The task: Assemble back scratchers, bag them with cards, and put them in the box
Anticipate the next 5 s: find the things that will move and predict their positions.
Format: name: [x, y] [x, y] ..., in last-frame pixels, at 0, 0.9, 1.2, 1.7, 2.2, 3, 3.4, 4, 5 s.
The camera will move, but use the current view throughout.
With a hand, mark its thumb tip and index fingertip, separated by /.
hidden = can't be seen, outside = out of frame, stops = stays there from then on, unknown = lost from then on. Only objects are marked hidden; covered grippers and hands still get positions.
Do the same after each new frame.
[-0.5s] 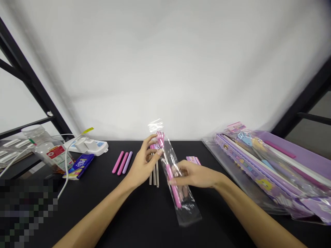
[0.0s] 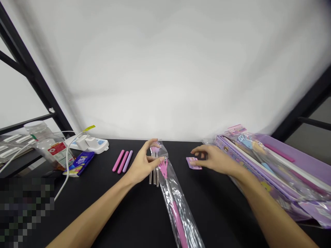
pink back scratcher: [172, 200] [172, 209] [169, 211] [168, 211] [165, 211] [167, 212] [169, 212] [168, 213] [256, 152]
clear plastic bag: [174, 198] [174, 203] [171, 205] [170, 205] [168, 204] [169, 205] [171, 206] [170, 206] [258, 157]
small pink and purple card: [193, 163] [185, 152] [171, 156] [171, 156] [172, 161] [171, 164] [170, 166] [171, 165] [214, 116]
left hand: [164, 157]/[158, 140] [171, 169]/[168, 148] [173, 173]/[169, 145] [173, 174]/[168, 143] [173, 172]/[168, 143] [173, 173]/[170, 144] [174, 173]/[170, 144] [175, 174]/[171, 144] [203, 134]/[193, 122]
right hand: [190, 163]/[189, 156] [188, 154]/[184, 147] [176, 155]/[174, 156] [179, 154]/[170, 150] [176, 157]/[173, 154] [171, 157]/[173, 155] [171, 158]/[173, 155] [170, 158]/[172, 156] [231, 145]/[233, 141]

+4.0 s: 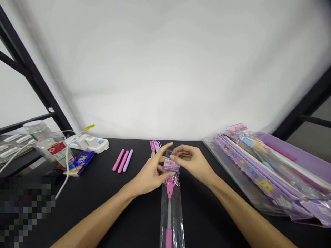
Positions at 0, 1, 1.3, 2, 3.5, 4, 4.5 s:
pink back scratcher: [169, 213] [259, 151] [289, 158] hidden [265, 153] stops
clear plastic bag: [171, 205] [260, 156] [288, 159] hidden [263, 152] stops
small pink and purple card: [172, 165] [211, 115] [251, 121] hidden hidden hidden hidden
purple handle grip: [128, 160] [128, 160] [128, 160] [128, 160] [144, 151] [151, 149] [151, 149]
telescopic rod with purple claw: [158, 147] [158, 147] [158, 147] [158, 147] [177, 150] [189, 142] [187, 144]
left hand: [175, 173]/[171, 144] [204, 133]/[194, 121] [237, 154]/[232, 141] [184, 140]/[184, 140] [144, 152]/[141, 157] [146, 152]/[155, 148] [149, 152]/[156, 146]
right hand: [171, 157]/[172, 155] [232, 144]/[235, 140] [269, 149]/[267, 144] [224, 131]/[220, 134] [175, 149]/[175, 149] [181, 141]/[185, 142] [179, 143]/[181, 145]

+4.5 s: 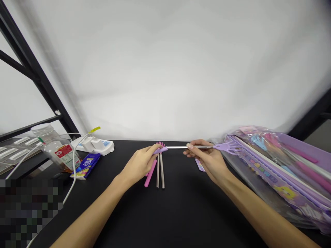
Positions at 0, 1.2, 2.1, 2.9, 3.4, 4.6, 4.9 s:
purple handle grip: [159, 151] [165, 163] [163, 157] [165, 162] hidden [71, 165] [67, 155]
telescopic rod with purple claw: [198, 147] [203, 154] [189, 155] [183, 162] [184, 154] [179, 155] [169, 151]
left hand: [156, 154]/[163, 148] [170, 165]/[172, 168] [164, 159]/[167, 156] [168, 164]/[166, 165] [160, 156]/[165, 153] [173, 157]/[172, 153] [162, 153]/[157, 153]
right hand: [189, 145]/[190, 147] [182, 161]/[186, 159] [192, 155]/[191, 159] [183, 162]/[183, 166] [188, 156]/[185, 159] [199, 156]/[201, 160] [205, 152]/[213, 156]

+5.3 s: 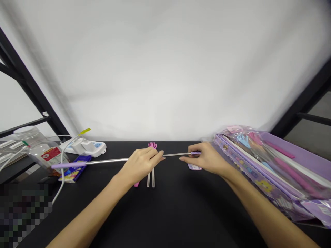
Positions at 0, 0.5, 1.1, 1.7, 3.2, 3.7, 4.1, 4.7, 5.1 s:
purple handle grip: [69, 165] [112, 161] [165, 155] [121, 153] [88, 146] [91, 156] [119, 153] [164, 158] [147, 146]
telescopic rod with purple claw: [163, 156] [170, 153] [186, 154] [171, 152] [163, 147] [164, 153] [170, 151] [187, 156] [188, 148]
left hand: [161, 157]/[159, 153] [159, 157]/[156, 154] [159, 158]/[157, 157] [156, 153]/[158, 148] [149, 148]/[150, 146] [161, 154]/[160, 153] [156, 155]/[154, 154] [159, 158]/[158, 159] [150, 151]/[150, 148]
right hand: [183, 157]/[199, 160] [187, 155]/[207, 155] [184, 159]/[201, 160] [187, 153]/[187, 159] [198, 150]/[216, 152] [191, 157]/[208, 157] [191, 155]/[209, 155] [183, 161]/[197, 161] [195, 150]/[195, 157]

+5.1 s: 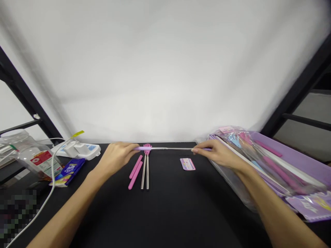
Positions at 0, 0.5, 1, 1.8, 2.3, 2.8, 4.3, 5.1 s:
purple handle grip: [141, 148] [94, 150] [94, 164] [161, 159] [153, 154] [163, 160] [151, 168] [152, 157]
telescopic rod with purple claw: [181, 149] [165, 148] [163, 156] [182, 158] [174, 143] [186, 152] [177, 165] [173, 149]
clear plastic bag: hidden hidden hidden hidden hidden [226, 172] [196, 147] [191, 145]
left hand: [144, 152]/[144, 149] [142, 150]/[144, 148] [156, 158]/[159, 155] [152, 159]/[154, 157] [153, 157]/[156, 150] [161, 163]/[163, 157] [157, 168]/[157, 171] [152, 158]/[154, 152]
right hand: [188, 151]/[189, 157] [194, 151]/[202, 158] [181, 159]/[196, 159] [181, 168]/[193, 165] [202, 137]/[200, 140] [219, 157]/[216, 155] [197, 131]/[196, 138] [187, 139]/[188, 140]

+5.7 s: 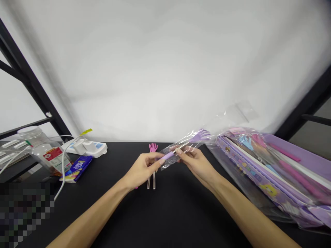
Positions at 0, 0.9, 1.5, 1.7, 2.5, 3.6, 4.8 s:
purple handle grip: [165, 158] [174, 158] [180, 160] [177, 165] [179, 170] [185, 165] [194, 207]
telescopic rod with purple claw: [190, 141] [192, 132] [190, 131] [185, 133] [192, 137] [193, 138] [182, 159]
clear plastic bag: [206, 134] [188, 143] [184, 150] [182, 150] [190, 146] [193, 142] [187, 189]
left hand: [166, 159]/[168, 159] [174, 171]/[173, 175] [174, 188]/[173, 169] [171, 172]/[170, 174] [174, 177]/[176, 167] [180, 177]/[184, 167] [173, 157]/[169, 151]
right hand: [177, 148]/[172, 146] [185, 142]/[182, 141] [183, 145]/[182, 141] [179, 149]/[177, 143] [191, 136]/[186, 135] [190, 133]/[192, 137] [174, 149]/[175, 154]

